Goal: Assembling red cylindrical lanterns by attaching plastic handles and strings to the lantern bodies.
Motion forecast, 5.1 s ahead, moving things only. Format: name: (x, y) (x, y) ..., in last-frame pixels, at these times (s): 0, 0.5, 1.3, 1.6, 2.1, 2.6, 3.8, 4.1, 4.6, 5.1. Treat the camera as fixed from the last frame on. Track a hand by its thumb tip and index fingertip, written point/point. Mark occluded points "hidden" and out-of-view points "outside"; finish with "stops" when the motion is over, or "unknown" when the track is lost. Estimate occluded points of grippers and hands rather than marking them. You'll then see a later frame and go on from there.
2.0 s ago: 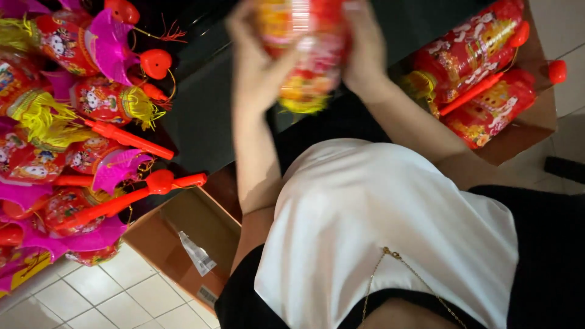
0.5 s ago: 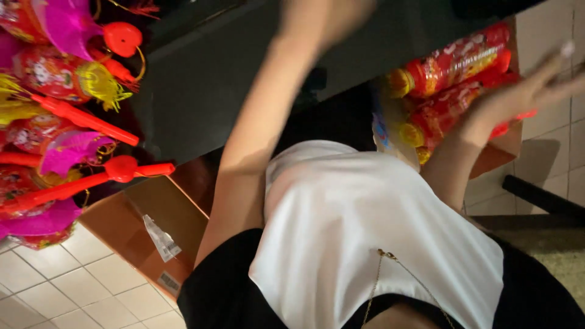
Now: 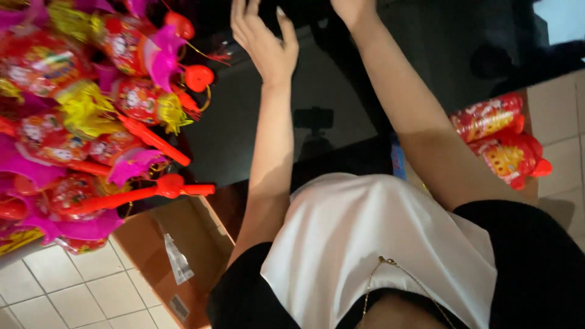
red cylindrical lantern with yellow tassel: hidden hidden outside outside outside outside outside outside (323, 3) outside
red plastic lantern handle: hidden hidden hidden hidden outside hidden hidden (322, 48) (333, 43) (344, 37)
left hand: (279, 13)/(258, 1) outside (271, 1)/outside (297, 1)/outside (309, 60)/outside (302, 40)/outside (311, 44)/(311, 25) (315, 58)/(314, 33) (293, 69)/(312, 13) (276, 19)/outside

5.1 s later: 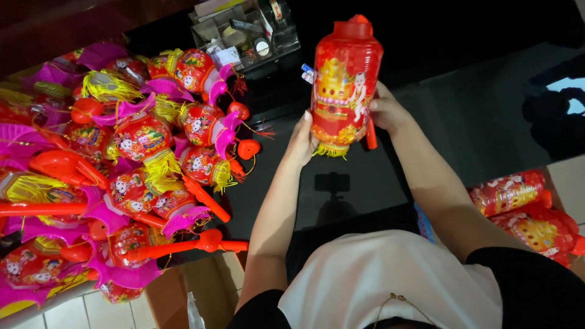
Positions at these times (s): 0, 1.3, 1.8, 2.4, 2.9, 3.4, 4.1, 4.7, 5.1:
red cylindrical lantern with yellow tassel: (345, 88) (324, 116) (302, 109) (291, 105) (283, 112) (290, 148) (254, 150) stops
red plastic lantern handle: (370, 131) (371, 135) (376, 97) (360, 104) (362, 94) (361, 105) (350, 113) (339, 119) (336, 119)
left hand: (315, 116)/(322, 99) (309, 137)/(314, 101) (281, 120)/(307, 107) (264, 113)/(286, 101) (260, 115)/(276, 107) (288, 140)/(272, 134) (363, 126)/(322, 102) (328, 111)/(331, 97) (326, 114)/(325, 98)
right hand: (368, 107)/(346, 78) (357, 130)/(327, 99) (370, 79)/(356, 56) (353, 85)/(336, 83) (356, 86)/(339, 80) (364, 96)/(349, 90) (350, 113)/(344, 104) (341, 117)/(338, 124) (344, 121)/(338, 122)

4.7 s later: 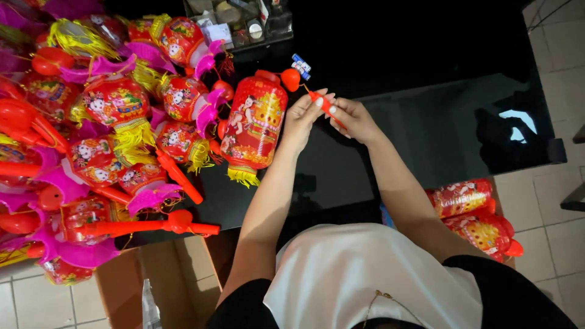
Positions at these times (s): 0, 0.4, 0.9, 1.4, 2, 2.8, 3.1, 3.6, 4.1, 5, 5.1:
red plastic lantern handle: (328, 110) (325, 110) (324, 100) (322, 100) (321, 100) (323, 103) (321, 104) (332, 98) (311, 106) (302, 111) (302, 111)
pair of blue and white batteries: (301, 66) (301, 66) (301, 66) (301, 66) (301, 66) (301, 66) (301, 66) (301, 66) (301, 66) (322, 76) (325, 77)
left hand: (319, 100)/(323, 88) (317, 103)/(316, 88) (302, 94)/(302, 83) (301, 93)/(301, 83) (300, 93)/(301, 83) (299, 93)/(301, 86) (301, 94)/(302, 87) (297, 92)/(298, 86) (309, 99)/(299, 98) (304, 97)/(298, 99) (304, 97)/(300, 99)
right hand: (330, 108)/(326, 115) (332, 113)/(326, 113) (332, 108)/(334, 96) (332, 106)/(337, 104) (336, 102)/(332, 105) (330, 109)/(334, 101) (332, 108)/(328, 104) (334, 106)/(338, 96) (319, 112)/(322, 98) (298, 86)/(305, 82) (301, 92)/(307, 87)

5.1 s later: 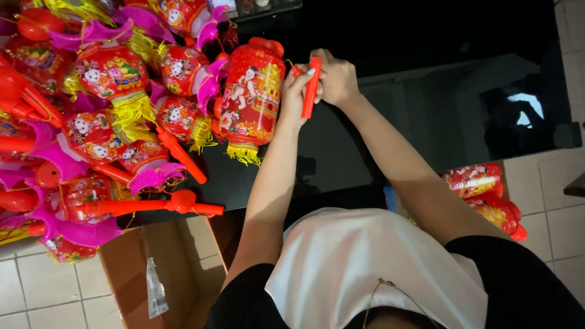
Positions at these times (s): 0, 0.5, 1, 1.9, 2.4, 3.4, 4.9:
red plastic lantern handle: (311, 88) (327, 95) (327, 94) (326, 91) (327, 91) (329, 94) (320, 88)
pair of blue and white batteries: (337, 52) (350, 58) hidden hidden hidden hidden hidden
left hand: (313, 72)/(308, 74) (335, 84)/(323, 86) (337, 86)/(323, 87) (334, 83)/(322, 85) (335, 82)/(322, 84) (340, 88)/(326, 88) (295, 62)/(306, 63)
right hand: (310, 67)/(316, 61) (361, 49)/(356, 45) (340, 66)/(331, 64) (352, 49)/(348, 53) (347, 55)/(343, 47) (350, 58)/(345, 56) (325, 98)/(323, 84)

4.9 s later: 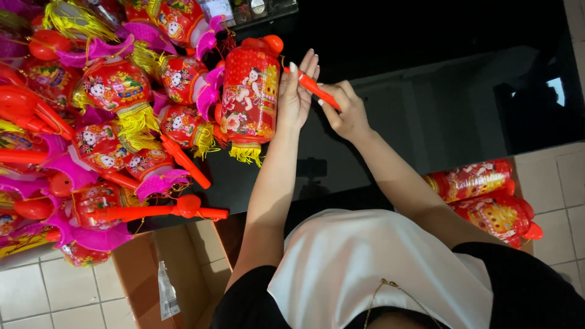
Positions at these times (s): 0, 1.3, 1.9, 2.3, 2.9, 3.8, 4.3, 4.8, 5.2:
red plastic lantern handle: (317, 90) (326, 86) (325, 84) (324, 85) (326, 85) (334, 88) (335, 87) (333, 88) (337, 92)
left hand: (292, 66)/(303, 66) (315, 70)/(312, 62) (314, 71)/(314, 60) (311, 71)/(309, 63) (313, 71)/(314, 62) (324, 77)/(325, 67) (323, 78)/(324, 66) (327, 81)/(323, 59) (327, 83)/(326, 66)
right hand: (322, 100)/(320, 86) (324, 94)/(329, 83) (328, 91)/(327, 85) (325, 92)/(329, 82) (329, 90)/(329, 84) (341, 87)/(337, 87) (340, 92)/(340, 86) (332, 93)/(334, 86) (337, 90)/(332, 92)

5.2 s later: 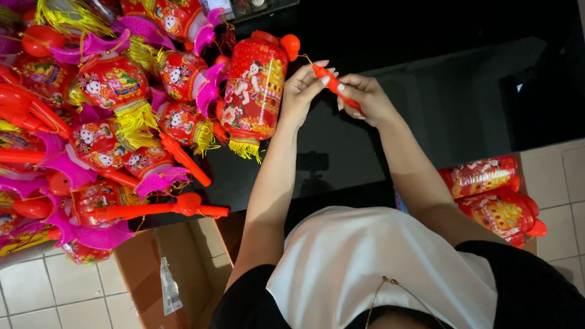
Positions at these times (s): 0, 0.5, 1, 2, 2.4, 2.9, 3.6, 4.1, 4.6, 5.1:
left hand: (328, 79)/(326, 61) (334, 81)/(333, 62) (330, 76)/(324, 60) (324, 77)/(323, 60) (323, 73)/(325, 61) (323, 75)/(328, 60) (327, 77)/(329, 63) (321, 76)/(321, 70) (322, 80)/(331, 67) (324, 79)/(327, 76)
right hand: (338, 87)/(333, 88) (350, 85)/(336, 93) (337, 90)/(335, 88) (341, 84)/(327, 94) (337, 86)/(328, 88) (340, 80)/(327, 97) (343, 75)/(342, 112) (329, 90)/(319, 87) (340, 80)/(335, 112) (340, 75)/(334, 111)

